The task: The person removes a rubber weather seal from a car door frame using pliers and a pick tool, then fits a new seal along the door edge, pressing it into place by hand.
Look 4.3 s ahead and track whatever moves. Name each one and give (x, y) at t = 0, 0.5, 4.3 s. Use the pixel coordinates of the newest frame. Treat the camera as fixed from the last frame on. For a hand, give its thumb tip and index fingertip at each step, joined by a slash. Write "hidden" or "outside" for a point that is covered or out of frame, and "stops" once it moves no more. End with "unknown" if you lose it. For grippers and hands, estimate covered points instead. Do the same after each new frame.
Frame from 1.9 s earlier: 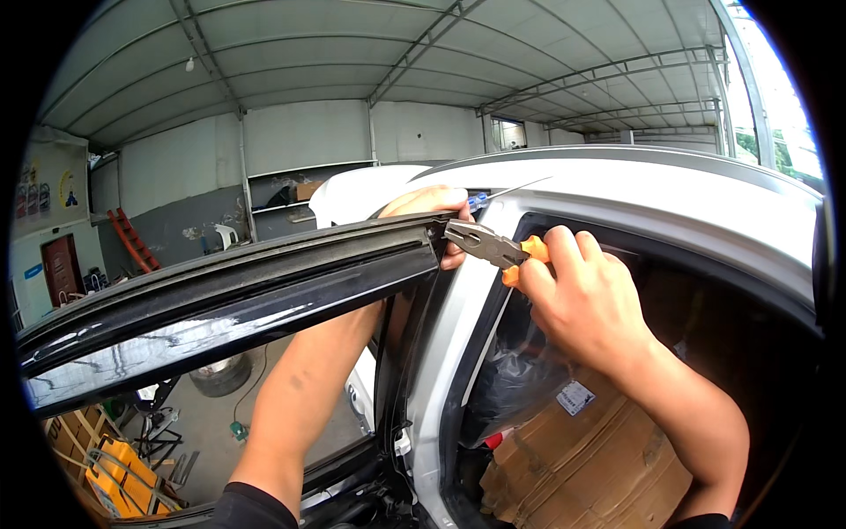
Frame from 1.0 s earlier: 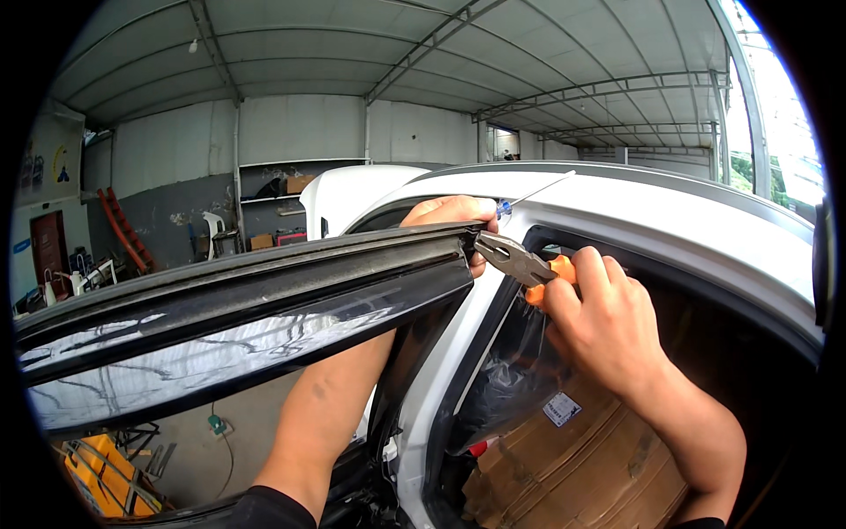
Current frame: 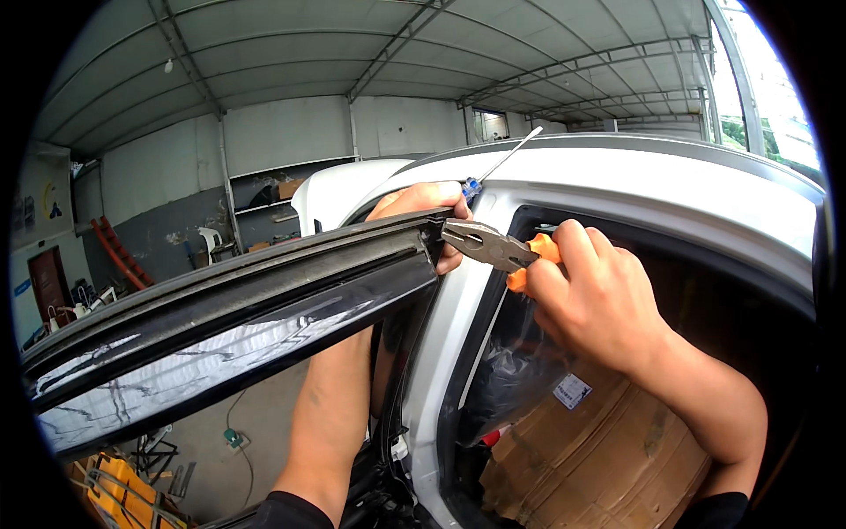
blue-handled flat screwdriver: (476, 184) (476, 185) (385, 153)
car door with black window frame: (383, 386) (391, 383) (388, 410)
left hand: (444, 187)/(455, 223) (450, 187)/(458, 221) (369, 164)/(371, 190)
right hand: (529, 280)/(562, 280) (526, 299)/(557, 294) outside

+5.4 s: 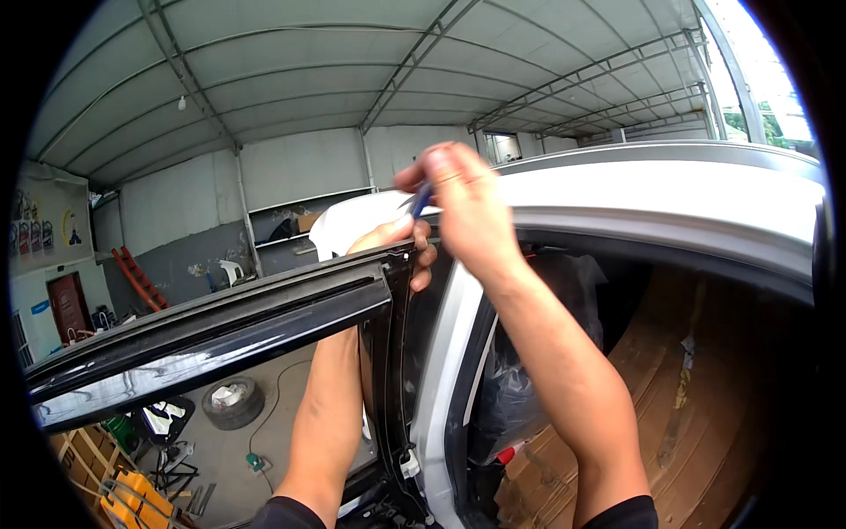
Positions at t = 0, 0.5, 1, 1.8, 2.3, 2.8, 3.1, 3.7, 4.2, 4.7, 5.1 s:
blue-handled flat screwdriver: (422, 198) (434, 239) (415, 233) (418, 240) (416, 238) (414, 237) (413, 243) hidden hidden (425, 252) (401, 243)
car door with black window frame: (386, 390) (381, 386) (377, 391) (378, 395) (377, 398) (379, 401) (379, 405) (381, 403) (377, 404) stops
left hand: (395, 216)/(417, 242) (390, 215)/(413, 244) (395, 220)/(412, 238) (417, 238)/(429, 244) (414, 238)/(417, 255) (411, 228)/(411, 250) (415, 218)/(420, 244) (402, 214)/(418, 252) (415, 211)/(418, 251) (403, 204)/(418, 244) (402, 196)/(408, 236)
right hand: (436, 150)/(416, 171) (446, 224)/(495, 230) (420, 194)/(460, 192) (426, 199)/(470, 219) (418, 209)/(467, 213) (420, 192)/(470, 201) (419, 201)/(465, 223) (421, 255)/(464, 241) (417, 257)/(461, 251) (437, 255)/(448, 260) (424, 248)/(438, 253)

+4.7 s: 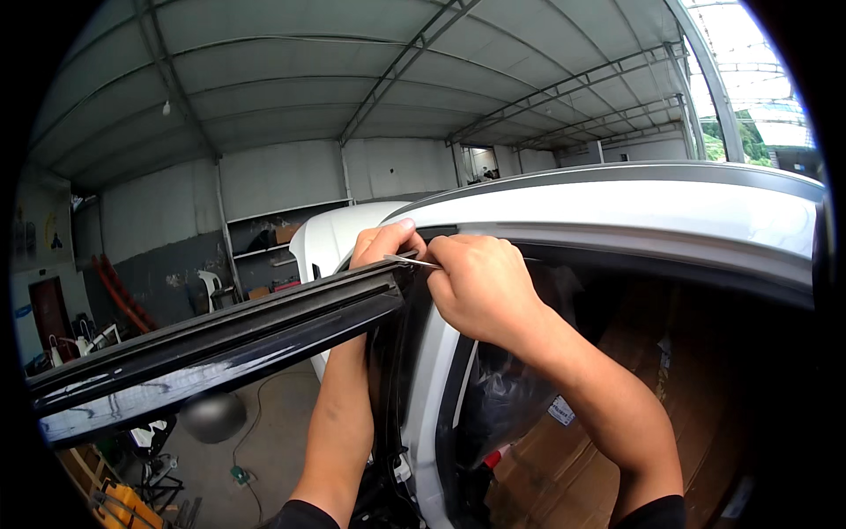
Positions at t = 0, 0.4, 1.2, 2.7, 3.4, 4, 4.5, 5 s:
blue-handled flat screwdriver: (428, 264) (406, 257) (417, 247) (436, 226) (439, 211) (435, 225) (421, 256) (405, 258)
car door with black window frame: (385, 403) (382, 401) (379, 405) (399, 394) (396, 396) stops
left hand: (406, 221)/(419, 258) (407, 214)/(412, 251) (385, 227)/(407, 251) (341, 307)/(348, 287) (350, 243)/(400, 251) (397, 232)/(415, 256) (401, 228)/(417, 250) (401, 228)/(420, 250)
right hand: (439, 268)/(448, 272) (428, 261)/(439, 265) (431, 255)/(443, 264) (396, 250)/(395, 263) (398, 252)/(427, 259) (447, 230)/(462, 243) (440, 256)/(466, 262) (421, 254)/(450, 258)

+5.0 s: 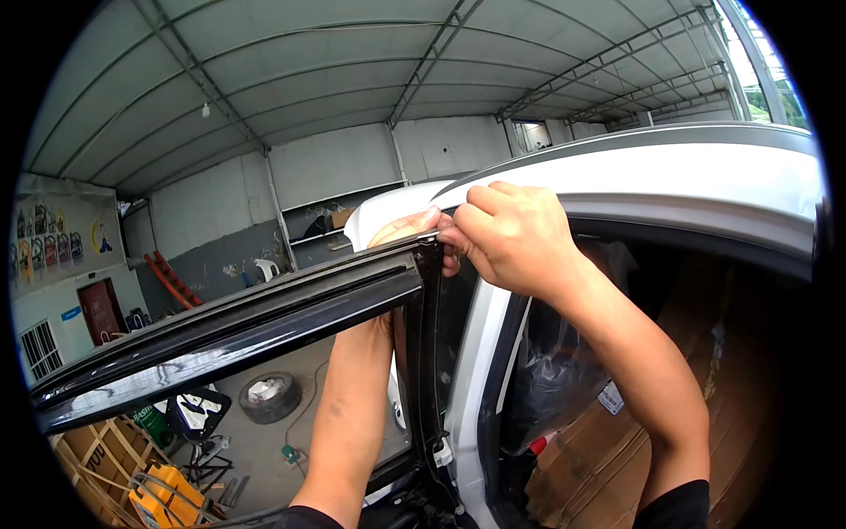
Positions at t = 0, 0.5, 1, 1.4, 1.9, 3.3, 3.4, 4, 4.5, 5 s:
blue-handled flat screwdriver: (434, 234) (435, 233) (449, 224) (423, 234) (411, 239) (411, 243) (408, 245) (403, 241) (443, 232) (479, 223)
car door with black window frame: (419, 384) (422, 381) (421, 380) (415, 382) (408, 383) (408, 373) (405, 373) (408, 374) (418, 376) (428, 368)
left hand: (429, 203)/(452, 226) (425, 200)/(449, 233) (427, 202)/(446, 228) (424, 199)/(447, 228) (430, 210)/(453, 224) (443, 245)/(447, 209) (443, 247)/(448, 212) (440, 236)/(452, 217) (442, 208)/(445, 240) (416, 208)/(437, 238)
right hand: (450, 230)/(483, 233) (446, 230)/(479, 229) (468, 224)/(506, 218) (444, 227)/(482, 222) (428, 235)/(463, 228) (419, 244)/(452, 233) (416, 244)/(449, 234) (411, 241)/(450, 230) (520, 184)/(558, 193) (452, 237)/(443, 252)

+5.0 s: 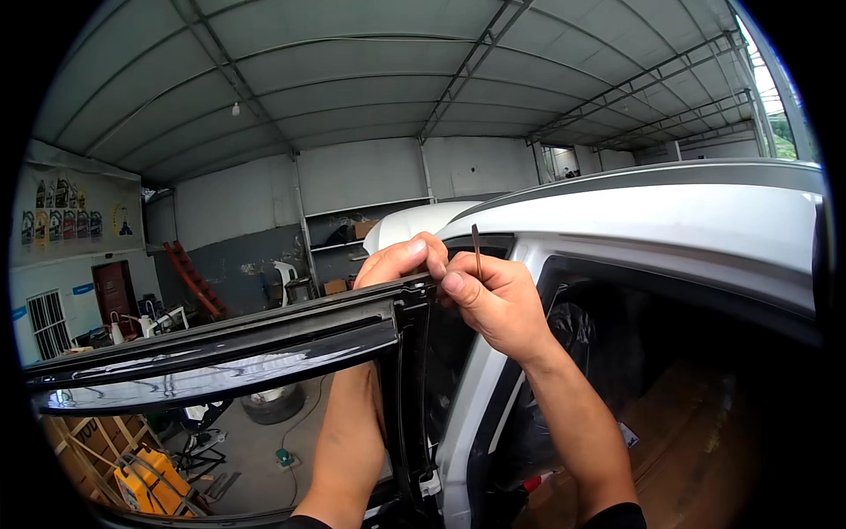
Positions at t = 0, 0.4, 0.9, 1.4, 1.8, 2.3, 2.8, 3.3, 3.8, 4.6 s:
blue-handled flat screwdriver: (478, 262) (448, 243) (443, 259) (445, 263) (467, 238) (459, 282) (448, 337) (434, 400) (411, 369) (430, 342)
car door with black window frame: (407, 413) (408, 406) (416, 401) (406, 407) (376, 425) (395, 421) (409, 410) (392, 438) stops
left hand: (410, 240)/(432, 274) (336, 318)/(391, 276) (342, 342)/(339, 260) (335, 338)/(337, 264) (371, 296)/(420, 243) (445, 303)/(447, 251) (455, 277)/(455, 254) (451, 290)/(459, 285) (427, 225)/(460, 226) (425, 237)/(459, 229)
right hand: (446, 276)/(437, 290) (424, 259)/(416, 282) (417, 267)/(413, 288) (416, 272)/(415, 284) (460, 253)/(434, 260) (473, 233)/(457, 269) (469, 238)/(485, 278) (432, 424)/(437, 400) (413, 389)/(413, 365) (451, 385)/(441, 361)

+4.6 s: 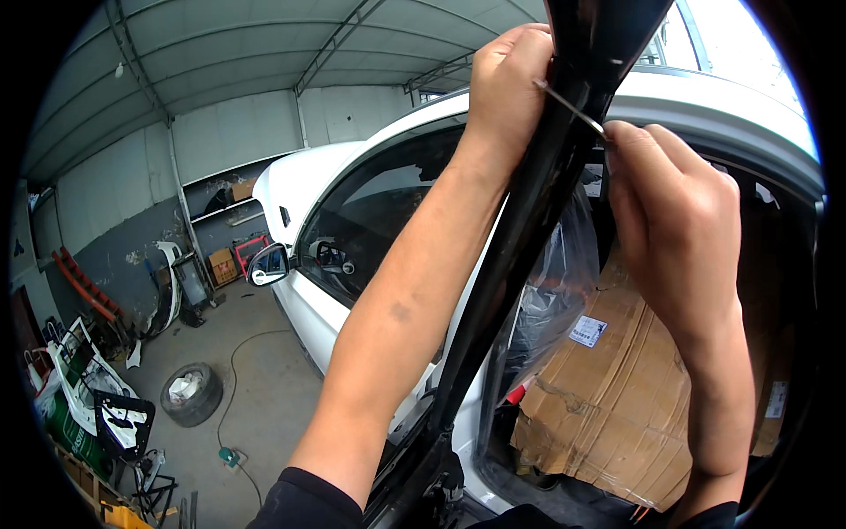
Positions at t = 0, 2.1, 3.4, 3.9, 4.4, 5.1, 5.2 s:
blue-handled flat screwdriver: (595, 126) (611, 156) (598, 106) (593, 96) (584, 95) (591, 89) (588, 87)
car door with black window frame: (478, 324) (479, 330) (475, 332) (474, 330) (476, 333) (473, 341) (473, 341)
left hand: (548, 40)/(574, 43) (547, 19)/(570, 50) (545, 16)/(569, 48) (546, 15)/(569, 49) (555, 18)/(570, 44) (561, 14)/(567, 52) (563, 15)/(567, 53)
right hand: (629, 168)/(619, 141) (625, 187)/(614, 146) (632, 164)/(616, 126) (631, 144)/(615, 111) (616, 152)/(605, 121) (628, 155)/(615, 109) (628, 152)/(614, 106)

